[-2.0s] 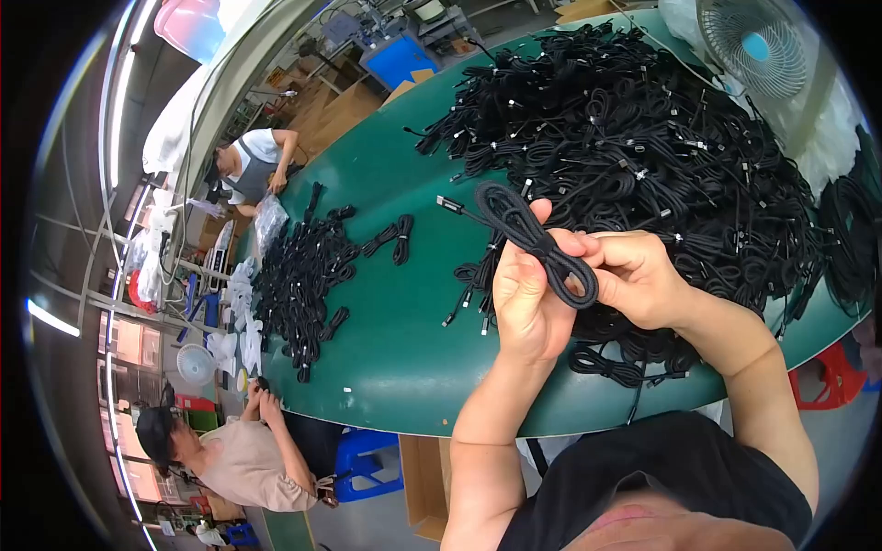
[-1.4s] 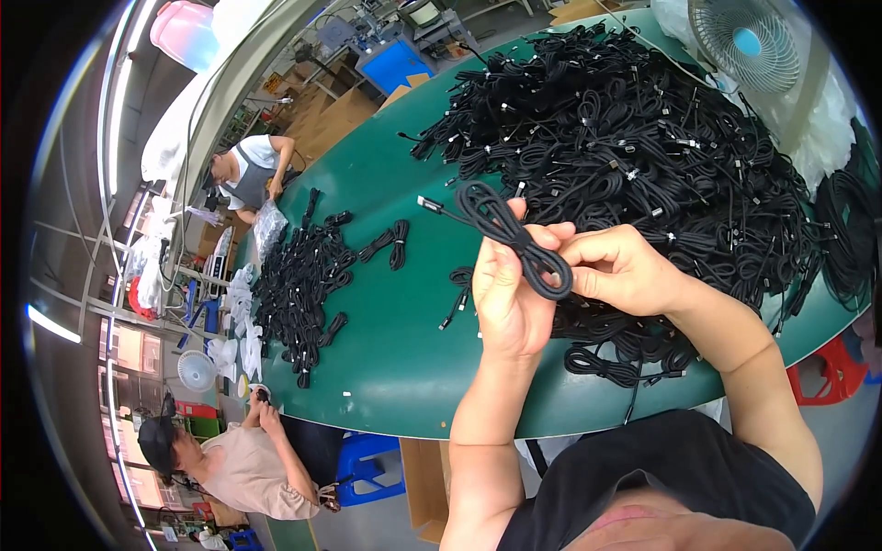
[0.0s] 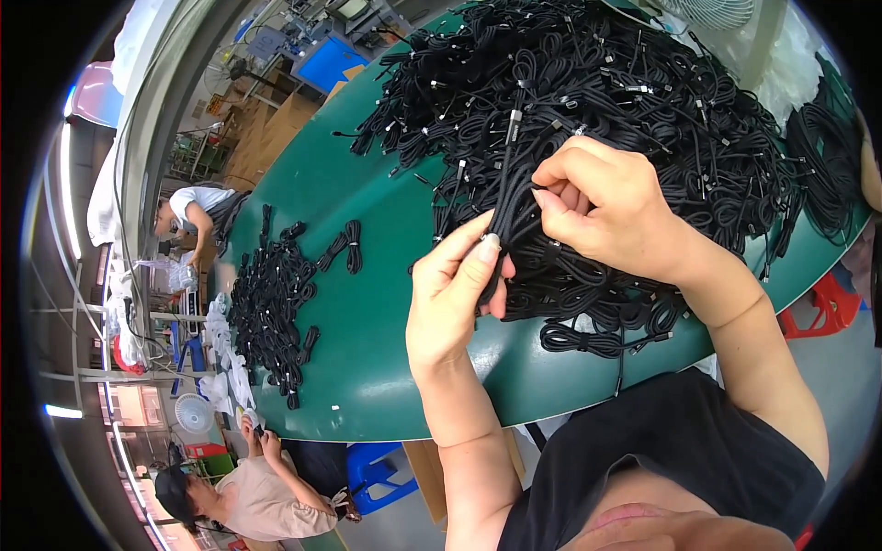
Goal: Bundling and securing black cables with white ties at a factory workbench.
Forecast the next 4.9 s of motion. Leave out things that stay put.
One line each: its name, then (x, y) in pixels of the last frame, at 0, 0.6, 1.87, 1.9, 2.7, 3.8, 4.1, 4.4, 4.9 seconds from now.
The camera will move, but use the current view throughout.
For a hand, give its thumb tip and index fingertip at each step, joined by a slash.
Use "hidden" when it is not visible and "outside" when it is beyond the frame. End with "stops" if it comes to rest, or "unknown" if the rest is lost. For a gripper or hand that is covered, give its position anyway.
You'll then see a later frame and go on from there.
coiled black USB cable: (507, 220) (456, 229) (462, 241) (463, 237) (336, 237) (357, 285) stops
coiled black USB cable: hidden hidden hidden hidden hidden (506, 232) (488, 250) (508, 250) (511, 236)
left hand: (493, 243)/(504, 218) (453, 245)/(438, 197) (446, 282)/(433, 188) (435, 291)/(421, 182) (281, 265)/(315, 261) (499, 232)/(500, 205) (455, 241)/(453, 213) (474, 242)/(481, 217) (495, 238)/(495, 214)
right hand: (547, 204)/(549, 188) (529, 233)/(528, 209) (524, 253)/(499, 197) (525, 252)/(500, 197) (539, 185)/(538, 151) (542, 209)/(530, 184) (495, 219)/(505, 212) (524, 215)/(534, 213) (534, 188)/(532, 185)

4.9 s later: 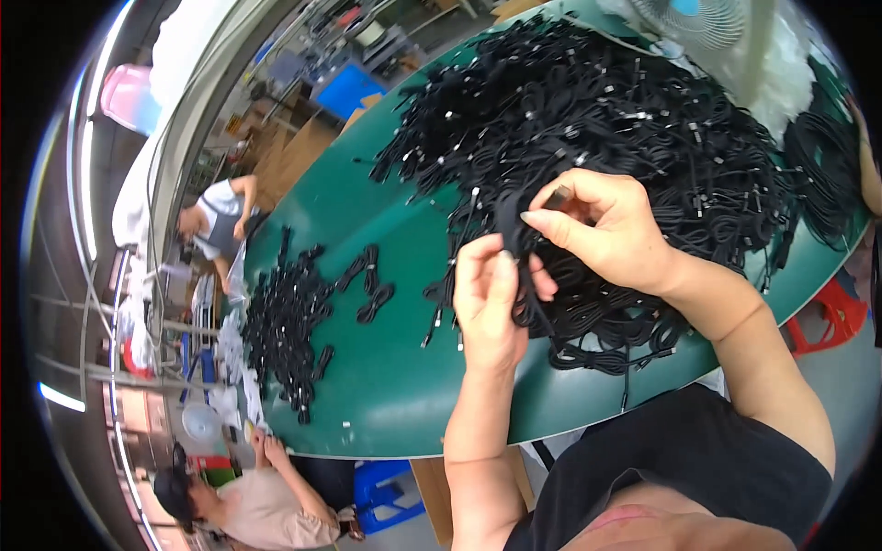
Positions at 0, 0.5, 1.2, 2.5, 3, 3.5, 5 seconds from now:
coiled black USB cable: (520, 258) (522, 259) (462, 265) (499, 261) (511, 258) (545, 244) (380, 331)
left hand: (505, 260)/(505, 239) (506, 259)/(513, 238) (445, 272)/(458, 239) (482, 279)/(484, 232) (477, 269)/(498, 227) (531, 277)/(533, 245) (453, 275)/(466, 235)
right hand: (539, 213)/(537, 210) (528, 244)/(524, 226) (524, 303)/(530, 281) (540, 287)/(546, 275) (552, 206)/(545, 176) (550, 179)/(529, 180) (542, 247)/(531, 229)

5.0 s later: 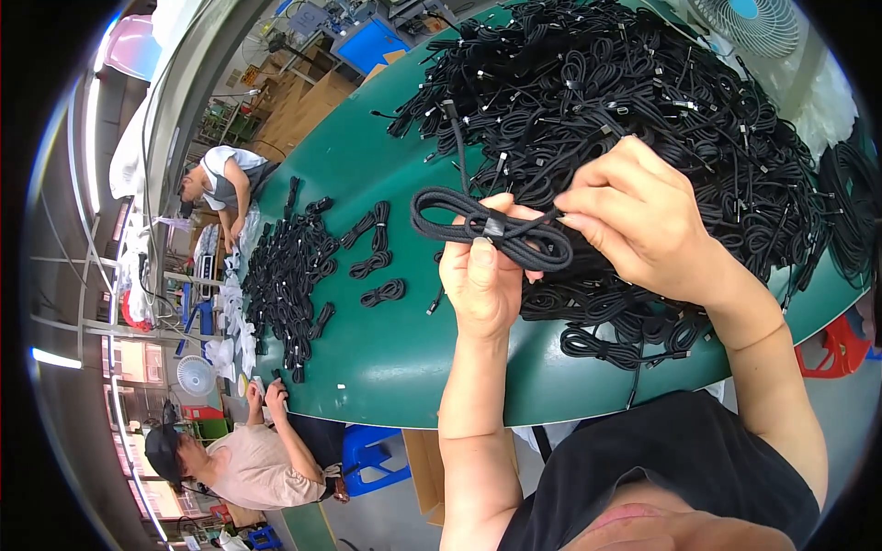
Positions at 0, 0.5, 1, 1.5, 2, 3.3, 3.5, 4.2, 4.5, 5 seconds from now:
coiled black USB cable: (492, 229) (554, 239) (561, 233) (594, 212) (550, 189) (541, 221) (541, 219) (583, 248) (623, 241) (463, 184)
left hand: (481, 241)/(499, 198) (553, 264)/(547, 216) (550, 253)/(553, 215) (553, 272)/(539, 187) (469, 222)/(505, 186) (530, 247)/(534, 186) (520, 241)/(535, 184) (538, 236)/(578, 233) (594, 274)/(599, 236) (452, 209)/(473, 194)
right hand: (583, 224)/(575, 202) (580, 262)/(592, 248) (587, 258)/(595, 244) (606, 193)/(603, 160) (584, 239)/(578, 203) (579, 257)/(586, 240) (577, 257)/(590, 231) (562, 214)/(552, 192) (598, 167)/(601, 169) (615, 145)/(617, 108)

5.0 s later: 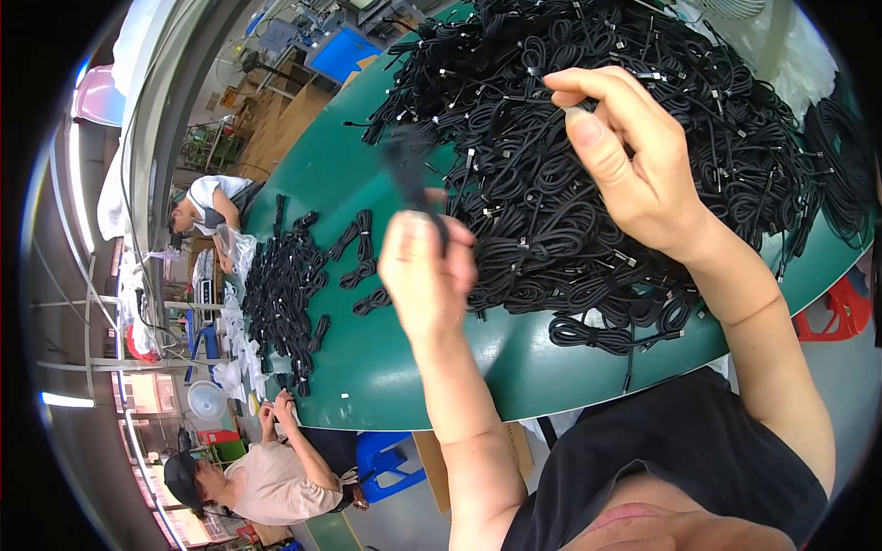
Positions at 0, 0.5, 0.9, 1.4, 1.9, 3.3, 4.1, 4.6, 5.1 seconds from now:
coiled black USB cable: (418, 190) (335, 259) stops
coiled black USB cable: hidden (452, 221) (479, 233) (443, 209) (477, 223) (513, 219) (515, 225) (514, 227) (557, 241)
left hand: (414, 215)/(436, 197) (456, 228)/(433, 213) (490, 250)/(467, 210) (460, 260)/(439, 197) (488, 226)/(472, 196) (512, 249)/(517, 206) (497, 225)/(519, 213) (498, 229)/(510, 206) (473, 225)/(569, 224)
right hand: (560, 129)/(560, 89) (545, 154)/(542, 113) (537, 207)/(518, 184) (536, 212)/(542, 198) (541, 241)/(534, 220) (534, 187)/(509, 156) (528, 221)/(541, 225) (533, 226)/(539, 228) (524, 187)/(502, 163)

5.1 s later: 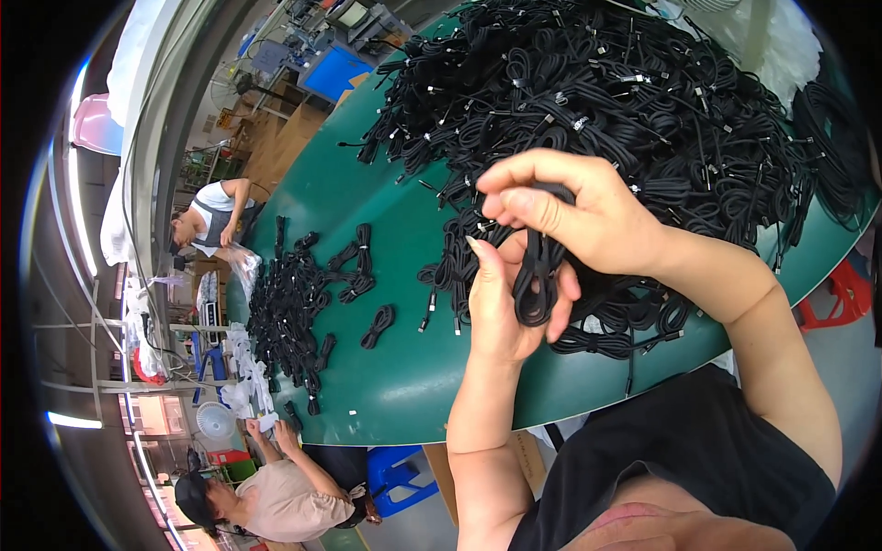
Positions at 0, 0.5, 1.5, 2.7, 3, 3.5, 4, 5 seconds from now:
coiled black USB cable: (542, 253) (577, 250) (382, 253) stops
coiled black USB cable: hidden hidden (454, 258) (444, 235) (450, 240) (482, 239) (513, 248) (441, 246)
left hand: (466, 241)/(559, 234) (538, 272)/(577, 252) (445, 252)/(432, 248) (438, 246)/(438, 212) (456, 251)/(433, 225) (480, 243)/(489, 206) (495, 265)/(511, 221) (432, 266)/(442, 218)
right hand: (510, 203)/(489, 180) (574, 128)/(540, 189) (560, 174)/(523, 120) (520, 254)/(514, 240) (530, 251)/(527, 239) (521, 239)/(511, 201) (542, 208)/(513, 178) (526, 246)/(522, 228)

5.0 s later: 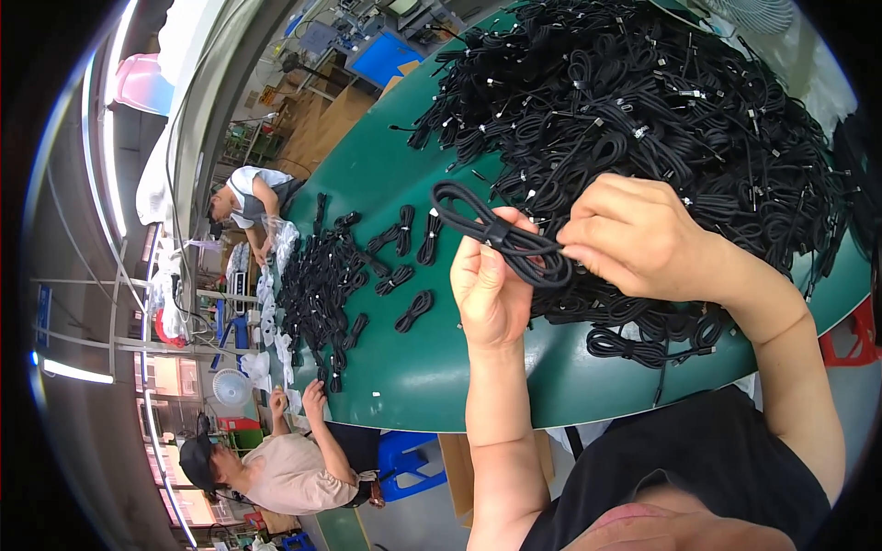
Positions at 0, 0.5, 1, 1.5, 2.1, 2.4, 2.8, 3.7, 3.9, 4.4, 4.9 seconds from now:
coiled black USB cable: (500, 236) (527, 239) (527, 229) (553, 231) (551, 231) (571, 242) (558, 236) (561, 234) (555, 234) (624, 243) (663, 265)
left hand: (490, 254)/(502, 208) (536, 265)/(522, 223) (529, 248)/(529, 212) (556, 247)/(564, 215) (540, 243)/(560, 204) (584, 261)/(574, 218) (561, 254)/(537, 203) (552, 251)/(550, 215) (530, 243)/(546, 212) (590, 257)/(625, 252) (626, 270)/(680, 267)
right hand: (583, 244)/(582, 227) (589, 260)/(601, 251) (585, 261)/(595, 253) (582, 259)/(592, 250) (582, 251)/(589, 235) (601, 207)/(578, 174) (578, 215)/(550, 173) (603, 197)/(571, 181) (582, 195)/(555, 185) (609, 134)/(576, 111) (651, 140)/(594, 169)

